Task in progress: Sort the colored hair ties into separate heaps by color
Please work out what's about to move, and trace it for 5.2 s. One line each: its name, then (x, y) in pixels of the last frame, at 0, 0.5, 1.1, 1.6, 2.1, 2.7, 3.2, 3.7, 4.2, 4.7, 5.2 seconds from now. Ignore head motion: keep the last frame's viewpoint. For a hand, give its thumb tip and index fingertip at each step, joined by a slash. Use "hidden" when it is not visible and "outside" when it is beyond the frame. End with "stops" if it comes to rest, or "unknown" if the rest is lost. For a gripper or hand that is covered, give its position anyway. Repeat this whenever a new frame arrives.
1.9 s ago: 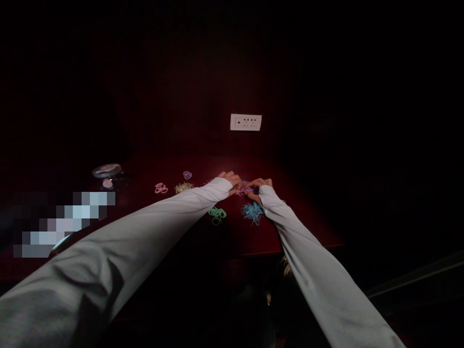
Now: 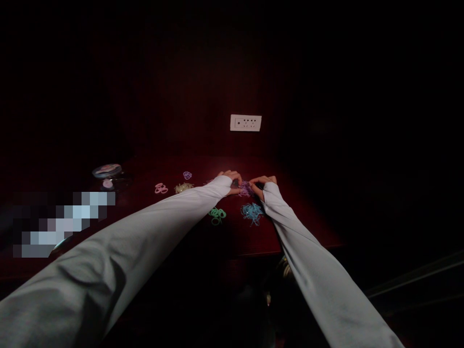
left hand: (241, 189)/(239, 186) (235, 180)/(232, 183) (226, 182)/(222, 181) (240, 190)/(240, 187) (221, 182)/(220, 183) (232, 194)/(233, 189) (229, 193)/(230, 190) (236, 195)/(240, 192) (235, 191)/(239, 190) (244, 191)/(246, 189) (241, 190)/(244, 188)
right hand: (249, 183)/(247, 184) (244, 189)/(243, 188) (244, 193)/(245, 193) (243, 189)/(243, 189) (241, 189)/(239, 194) (253, 177)/(247, 185) (275, 171)/(262, 185) (263, 181)/(263, 191) (252, 182)/(259, 195) (254, 176)/(256, 190) (255, 193)/(255, 195)

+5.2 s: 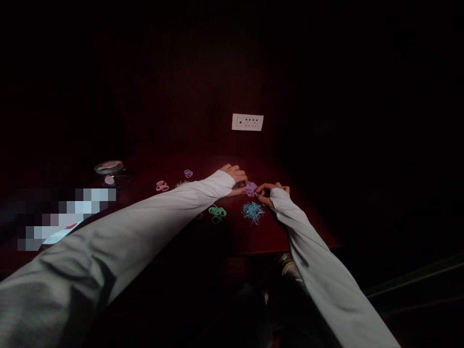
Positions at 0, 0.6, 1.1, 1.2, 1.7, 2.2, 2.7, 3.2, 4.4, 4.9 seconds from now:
left hand: (241, 188)/(244, 186) (237, 183)/(237, 182) (236, 186)/(239, 184) (237, 185)/(241, 182) (240, 186)/(243, 188) (223, 175)/(223, 177) (216, 178)/(215, 174) (222, 175)/(221, 172) (215, 198)/(223, 180) (212, 196)/(220, 178)
right hand: (255, 192)/(255, 194) (256, 191)/(257, 191) (255, 185)/(254, 185) (253, 185)/(252, 186) (248, 186)/(247, 187) (257, 183)/(254, 179) (270, 175)/(266, 173) (296, 177)/(290, 182) (268, 196)/(275, 209) (269, 195)/(272, 207)

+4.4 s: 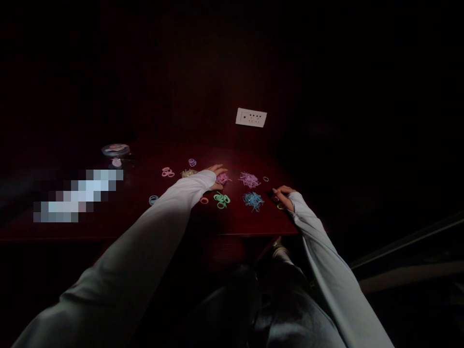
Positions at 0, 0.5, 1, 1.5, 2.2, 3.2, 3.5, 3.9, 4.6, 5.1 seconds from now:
left hand: (220, 187)/(227, 171) (216, 185)/(225, 169) (219, 175)/(225, 164) (228, 170)/(226, 168) (229, 170)/(226, 168) (233, 204)/(237, 194) (233, 203)/(236, 198) (232, 203)/(237, 201) (224, 184)/(231, 181) (215, 212)/(218, 193)
right hand: (271, 188)/(275, 200) (272, 187)/(273, 198) (272, 187)/(272, 197) (272, 186)/(272, 197) (272, 187)/(272, 197) (243, 203)/(242, 195) (244, 201)/(243, 199) (241, 212)/(240, 197) (245, 202)/(244, 199) (221, 203)/(217, 187)

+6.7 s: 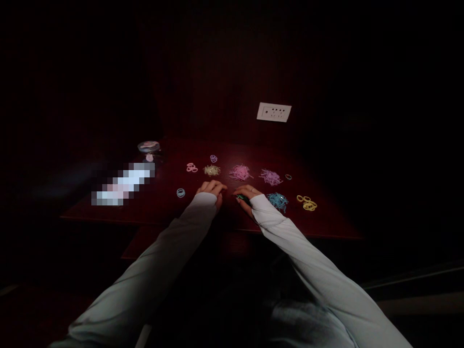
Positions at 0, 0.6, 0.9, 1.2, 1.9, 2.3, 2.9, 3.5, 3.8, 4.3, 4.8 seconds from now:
left hand: (218, 194)/(229, 188) (215, 194)/(224, 187) (216, 195)/(221, 187) (211, 198)/(216, 189) (246, 201)/(253, 194) (245, 202)/(252, 201) (245, 202)/(251, 200) (246, 203)/(252, 200) (246, 204)/(252, 201) (246, 206)/(253, 202) (224, 156)/(227, 152)
right hand: (237, 198)/(229, 195) (237, 200)/(232, 191) (236, 200)/(232, 191) (238, 199)/(234, 191) (280, 185)/(277, 183) (264, 197)/(266, 193) (263, 199)/(263, 193) (275, 191)/(274, 188) (295, 191)/(296, 191) (296, 195)/(296, 196) (294, 194)/(294, 194)

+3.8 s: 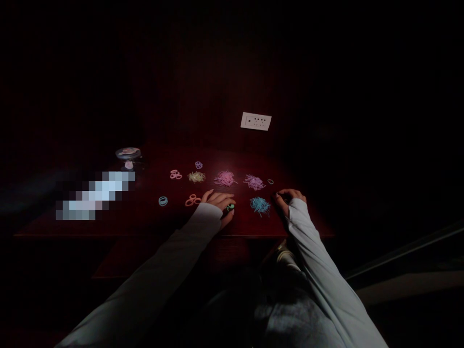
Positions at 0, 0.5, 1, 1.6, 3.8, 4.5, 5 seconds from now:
small bunch of lavender hair ties: (199, 165) (199, 165) hidden hidden hidden hidden (176, 185)
left hand: (230, 209)/(236, 205) (230, 210)/(236, 207) (209, 162)/(212, 158) (202, 168)/(204, 165) (183, 152)/(182, 151) (166, 184)/(171, 181) (180, 187)/(179, 180)

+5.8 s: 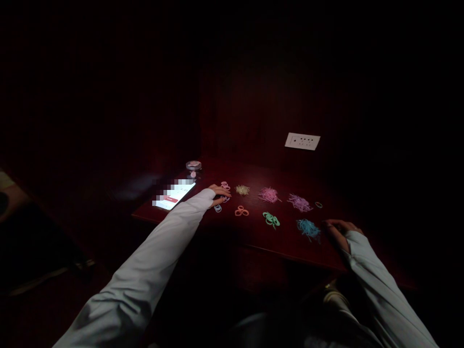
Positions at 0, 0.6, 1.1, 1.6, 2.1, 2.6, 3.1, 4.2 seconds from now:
left hand: (225, 198)/(230, 197) (226, 191)/(228, 191) (227, 193)/(224, 197) (228, 194)/(222, 200) (225, 192)/(216, 203) (223, 191)/(214, 201) (224, 194)/(214, 203) (241, 216)/(249, 215)
right hand: (328, 224)/(324, 223) (323, 220)/(318, 215) (329, 213)/(319, 210) (296, 227)/(296, 215) (296, 227)/(294, 221) (298, 226)/(296, 224) (287, 223)/(280, 215) (269, 221)/(262, 216)

